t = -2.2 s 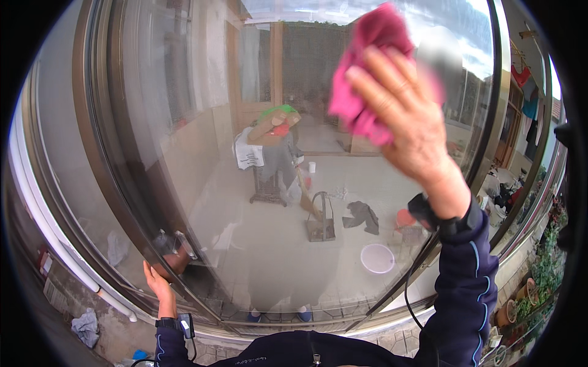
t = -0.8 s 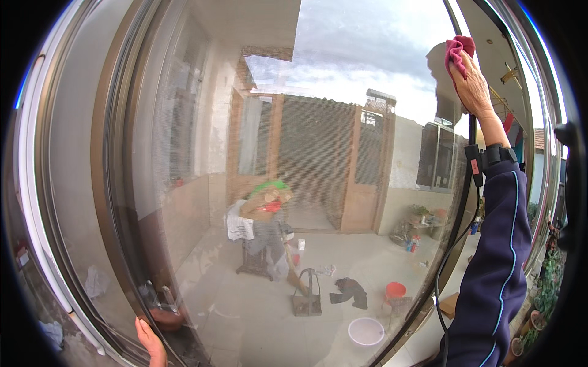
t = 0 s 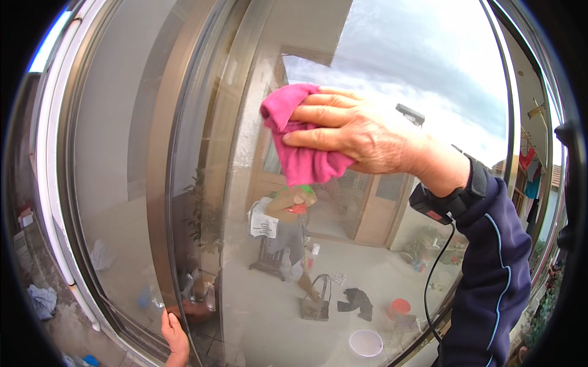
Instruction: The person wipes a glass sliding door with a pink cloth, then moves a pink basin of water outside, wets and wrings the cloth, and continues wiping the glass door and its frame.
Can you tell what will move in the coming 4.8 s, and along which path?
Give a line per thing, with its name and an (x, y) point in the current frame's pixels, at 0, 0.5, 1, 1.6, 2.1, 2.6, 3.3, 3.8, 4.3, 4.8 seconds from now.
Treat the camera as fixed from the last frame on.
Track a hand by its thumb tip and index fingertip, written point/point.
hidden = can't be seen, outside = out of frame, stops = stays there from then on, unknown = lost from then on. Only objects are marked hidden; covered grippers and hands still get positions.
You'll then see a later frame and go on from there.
pink cloth: (301, 136) outside (168, 141) (254, 28) (222, 305) (213, 319) (194, 294) (193, 300) (197, 337) (212, 332)
left hand: (171, 314)/(169, 306) (180, 317)/(174, 306) (183, 317)/(176, 306) (183, 317)/(175, 305) (174, 315)/(162, 301) (243, 336)/(211, 313) (198, 305)/(193, 291) (199, 308)/(192, 293) (202, 341)/(195, 330) (233, 330)/(210, 323)
right hand: (340, 139)/(306, 119) outside (196, 173)/(164, 168) (248, 56)/(233, 40) (235, 323)/(218, 315) (222, 352)/(212, 305) (347, 333)/(339, 331) (381, 319)/(380, 314) (383, 320)/(384, 315) (383, 323)/(383, 318)

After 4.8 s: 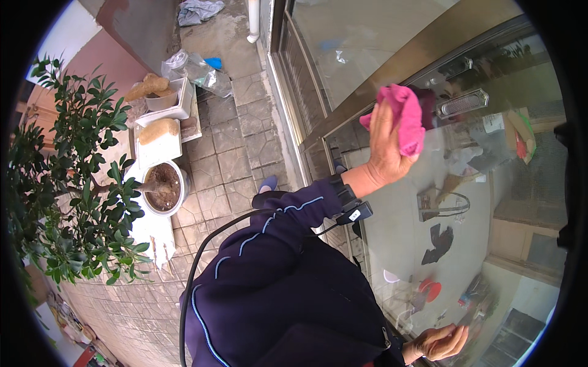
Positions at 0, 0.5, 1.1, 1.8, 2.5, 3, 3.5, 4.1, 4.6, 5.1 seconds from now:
pink cloth: (398, 117) (346, 132) (404, 97) (324, 130) (318, 125) (330, 169) (355, 138) (331, 146) (433, 231) (438, 131)
left hand: (417, 142)/(409, 108) (357, 141)/(348, 126) (414, 121)/(406, 92) (331, 128)/(326, 126) (316, 122)/(313, 115) (336, 173)/(330, 160) (362, 150)/(359, 131) (340, 147)/(335, 138) (418, 248)/(432, 253) (445, 160)/(453, 138)
right hand: (458, 326)/(465, 326) (455, 325)/(460, 324) (455, 323)/(458, 322) (439, 325)/(442, 324) (388, 304)/(394, 300) (351, 298)/(355, 292) (330, 310)/(333, 306) (315, 306)/(319, 302) (323, 319)/(327, 317) (328, 343)/(331, 343)

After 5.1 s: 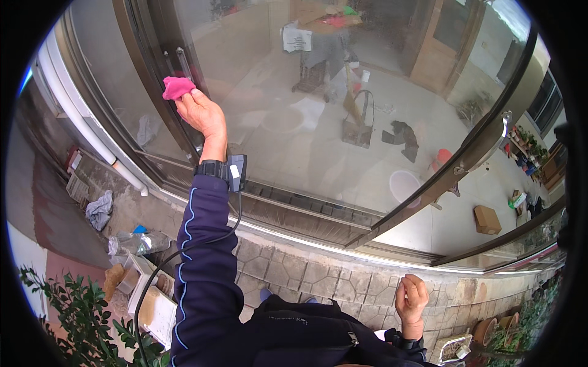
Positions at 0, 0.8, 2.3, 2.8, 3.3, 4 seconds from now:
pink cloth: (178, 88) (383, 212) (451, 132) (465, 131) (440, 172) (517, 104)
left hand: (203, 87)/(191, 78) (375, 205)/(381, 201) (232, 178)/(221, 156) (244, 176)/(220, 147) stops
right hand: (402, 284)/(403, 279) (411, 278)/(417, 268) (412, 136)/(434, 114) (448, 142)/(459, 125) (425, 178)/(439, 162) (503, 118)/(518, 101)

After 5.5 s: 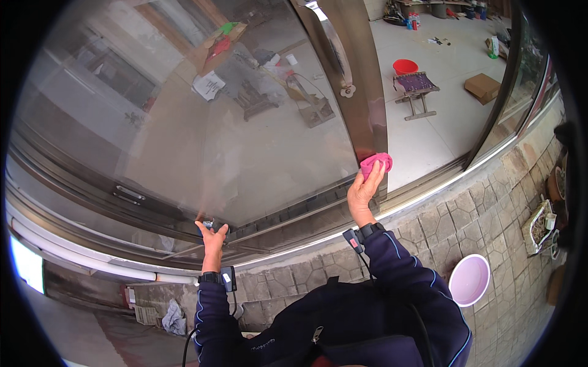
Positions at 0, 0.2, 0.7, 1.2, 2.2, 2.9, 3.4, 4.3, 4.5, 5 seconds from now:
pink cloth: (376, 165) (348, 136) (306, 185) hidden hidden (84, 174) (183, 208) (263, 176) (187, 47) (363, 157)
left hand: (225, 226)/(195, 222) (227, 225)/(199, 221) (233, 228)/(204, 219) (237, 227)/(208, 219) (241, 232)/(211, 220) (240, 239)/(223, 229) (259, 287)/(252, 285) (268, 308)/(264, 306) (271, 303)/(267, 301) (279, 313)/(275, 310)
right hand: (362, 171)/(377, 159) (330, 146)/(329, 134) (310, 197)/(286, 193) unknown

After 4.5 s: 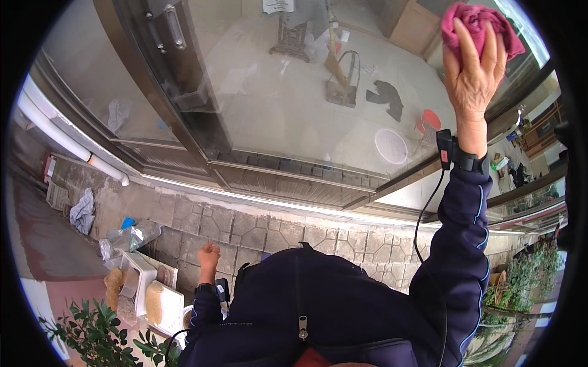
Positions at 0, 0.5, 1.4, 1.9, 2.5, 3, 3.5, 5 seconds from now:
pink cloth: (480, 33) (403, 170) (328, 186) (195, 158) (229, 171) (315, 188) (401, 186) (358, 199)
left hand: (217, 248)/(211, 243) (223, 263)/(217, 257) (238, 286)/(233, 282) (182, 175)/(163, 159) (180, 122)/(157, 114) (179, 123)/(163, 113) (173, 124)/(159, 115) (171, 125)/(157, 115)
right hand: (440, 50)/(443, 28) (400, 183)/(387, 173) (327, 202)/(318, 196) (203, 177)/(193, 173) (230, 184)/(221, 176) (315, 199)/(309, 189) (397, 190)/(410, 189) (366, 191)/(370, 196)

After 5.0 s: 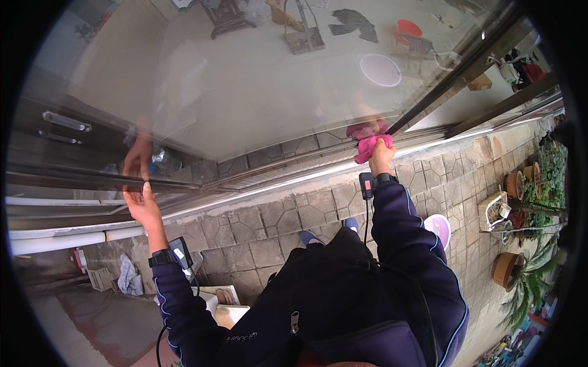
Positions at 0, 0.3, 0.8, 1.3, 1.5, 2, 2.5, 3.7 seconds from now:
pink cloth: (372, 148) (314, 163) (334, 159) (370, 147) (337, 155) (212, 191) (202, 190) (376, 147)
left hand: (145, 183)/(128, 181) (147, 183)/(129, 181) (144, 184)/(127, 183) (147, 184)/(128, 182) (150, 180)/(132, 180) (158, 178)/(138, 181) (160, 177)/(139, 182) (143, 183)/(128, 182)
right hand: (377, 137)/(383, 140) (316, 151)/(325, 149) (337, 147)/(345, 148) (375, 137)/(381, 141) (339, 144)/(348, 143) (216, 193)/(213, 186) (198, 180)/(202, 176) (383, 133)/(385, 136)

